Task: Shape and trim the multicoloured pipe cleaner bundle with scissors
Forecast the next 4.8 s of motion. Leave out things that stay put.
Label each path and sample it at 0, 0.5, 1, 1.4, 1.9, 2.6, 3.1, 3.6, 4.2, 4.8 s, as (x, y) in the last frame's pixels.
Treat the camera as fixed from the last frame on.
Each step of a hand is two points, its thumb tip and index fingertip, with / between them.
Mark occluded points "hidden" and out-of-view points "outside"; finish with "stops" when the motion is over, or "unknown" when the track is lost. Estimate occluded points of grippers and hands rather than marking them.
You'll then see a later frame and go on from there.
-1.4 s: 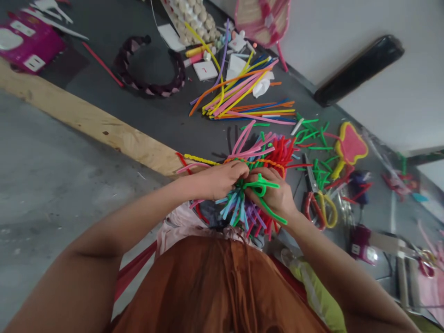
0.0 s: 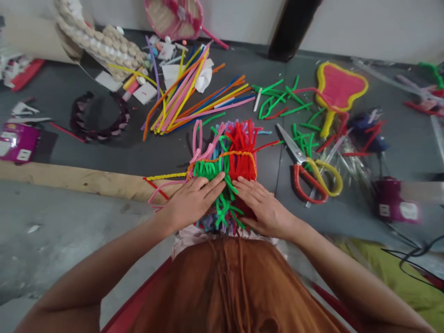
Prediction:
multicoloured pipe cleaner bundle: (225, 174) (225, 176) (229, 177) (226, 179) (223, 181) (225, 182) stops
red and yellow handled scissors: (305, 164) (305, 164) (305, 164) (305, 164) (305, 164) (305, 164) (305, 164) (305, 164) (304, 161) (280, 229)
left hand: (207, 196)/(225, 182) (210, 197)/(228, 186) (216, 198)/(237, 185) (225, 214)/(212, 176) (220, 215)/(209, 208) (223, 241)/(234, 219) (213, 210)/(215, 219) (235, 206)/(224, 202) (230, 205)/(224, 207) (228, 212)/(224, 211)
right hand: (241, 214)/(229, 190) (237, 213)/(225, 192) (316, 190)/(313, 175) (242, 198)/(223, 188) (221, 200)/(206, 189) (217, 200)/(214, 197) (220, 200)/(217, 193) (240, 234)/(224, 226) (313, 180)/(310, 157) (285, 249)/(258, 226)

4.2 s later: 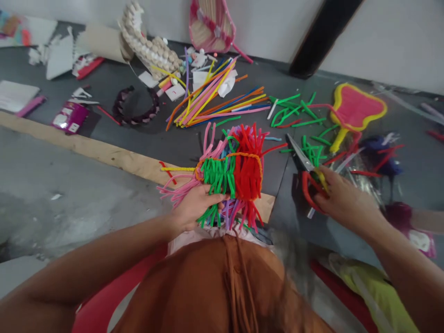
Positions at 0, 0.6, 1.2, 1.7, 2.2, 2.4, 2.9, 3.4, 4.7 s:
multicoloured pipe cleaner bundle: (232, 178) (233, 178) (233, 182) (233, 183) (235, 184) (235, 184) (235, 184) (234, 184) (241, 186)
red and yellow handled scissors: (310, 171) (273, 221) (269, 217) (252, 209) (252, 212) (248, 214) (245, 213) (253, 214) (332, 188)
green pipe cleaner offcuts: hidden hidden hidden hidden hidden hidden hidden (208, 227) (300, 149)
left hand: (231, 196)/(225, 198) (228, 201)/(224, 202) (226, 200)/(221, 211) (228, 203)/(225, 214) (227, 205)/(225, 216) (228, 207)/(226, 216) (228, 206)/(227, 217) (226, 206)/(230, 225) (306, 124)/(316, 116)
right hand: (316, 191)/(316, 169) (274, 238)/(254, 220) (271, 228)/(253, 210) (251, 219)/(243, 227) (259, 237)/(242, 217) (252, 241)/(238, 217) (241, 228)/(238, 228) (249, 226)/(250, 228) (325, 198)/(334, 185)

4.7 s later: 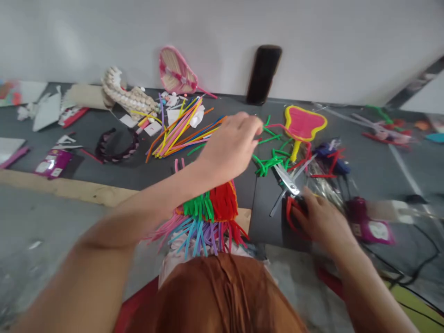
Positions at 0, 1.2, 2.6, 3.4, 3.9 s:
multicoloured pipe cleaner bundle: (210, 208) (187, 199) (211, 198) stops
left hand: (250, 149)/(257, 142) (213, 216)/(212, 196) (205, 240)/(225, 218) (227, 229)/(217, 187) (228, 229)/(218, 187)
right hand: (294, 205)/(301, 191) (217, 191)/(218, 190) (229, 221)/(231, 192) (232, 196)/(233, 195) (234, 187)/(231, 189)

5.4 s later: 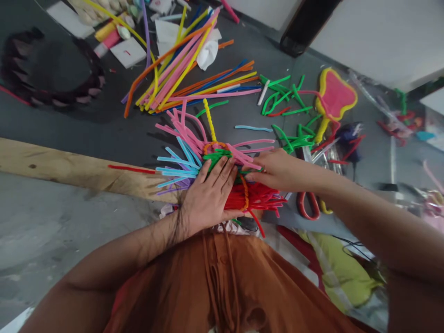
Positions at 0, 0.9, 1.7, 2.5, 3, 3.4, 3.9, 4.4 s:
left hand: (246, 213)/(236, 167) (245, 211)/(237, 171) (234, 181)/(232, 178) (231, 205)/(225, 171) (229, 205)/(220, 162) (222, 214)/(227, 187) (221, 222)/(226, 185) (222, 221)/(224, 188)
right hand: (250, 174)/(251, 175) (245, 185)/(250, 191) (245, 185)/(243, 183) (245, 185)/(235, 175) (241, 190)/(228, 180) (249, 188)/(238, 184) (248, 176)/(252, 193) (234, 185)/(232, 179)

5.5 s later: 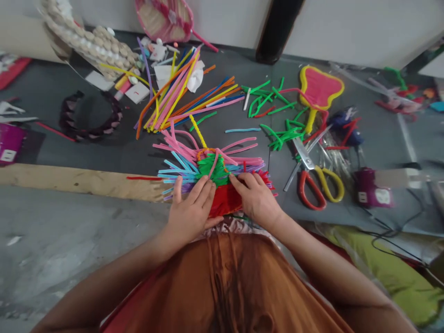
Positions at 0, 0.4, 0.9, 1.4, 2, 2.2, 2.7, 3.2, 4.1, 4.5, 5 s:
left hand: (221, 212)/(218, 187) (219, 211)/(217, 184) (213, 209)/(215, 182) (231, 209)/(226, 178) (229, 214)/(222, 179) (232, 216)/(222, 178) (215, 196)/(211, 186) (219, 182)/(219, 183) (219, 179)/(220, 180) (220, 179)/(222, 180) (221, 181)/(225, 179)
right hand: (242, 189)/(228, 175) (233, 190)/(221, 178) (252, 184)/(240, 172) (239, 205)/(232, 193) (238, 180)/(230, 181) (233, 178)/(226, 175) (229, 176)/(224, 178) (233, 172)/(227, 171) (230, 184)/(230, 154) (230, 181)/(226, 164) (232, 172)/(232, 177)

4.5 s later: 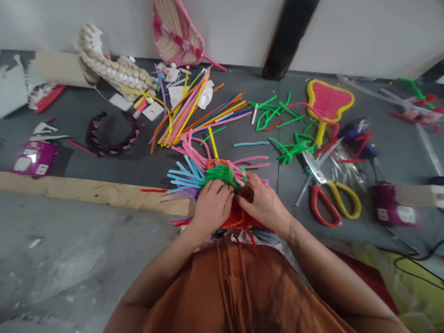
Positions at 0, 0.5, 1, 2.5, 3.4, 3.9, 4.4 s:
left hand: (229, 192)/(232, 193) (231, 194)/(234, 192) (207, 198)/(214, 191) (218, 198)/(222, 197) (226, 223)/(223, 200) (220, 222)/(223, 198) (220, 222)/(223, 199)
right hand: (240, 195)/(236, 178) (242, 186)/(241, 191) (239, 193)/(231, 193) (238, 192)/(232, 193) (235, 206)/(227, 193) (239, 202)/(230, 191) (241, 188)/(236, 190)

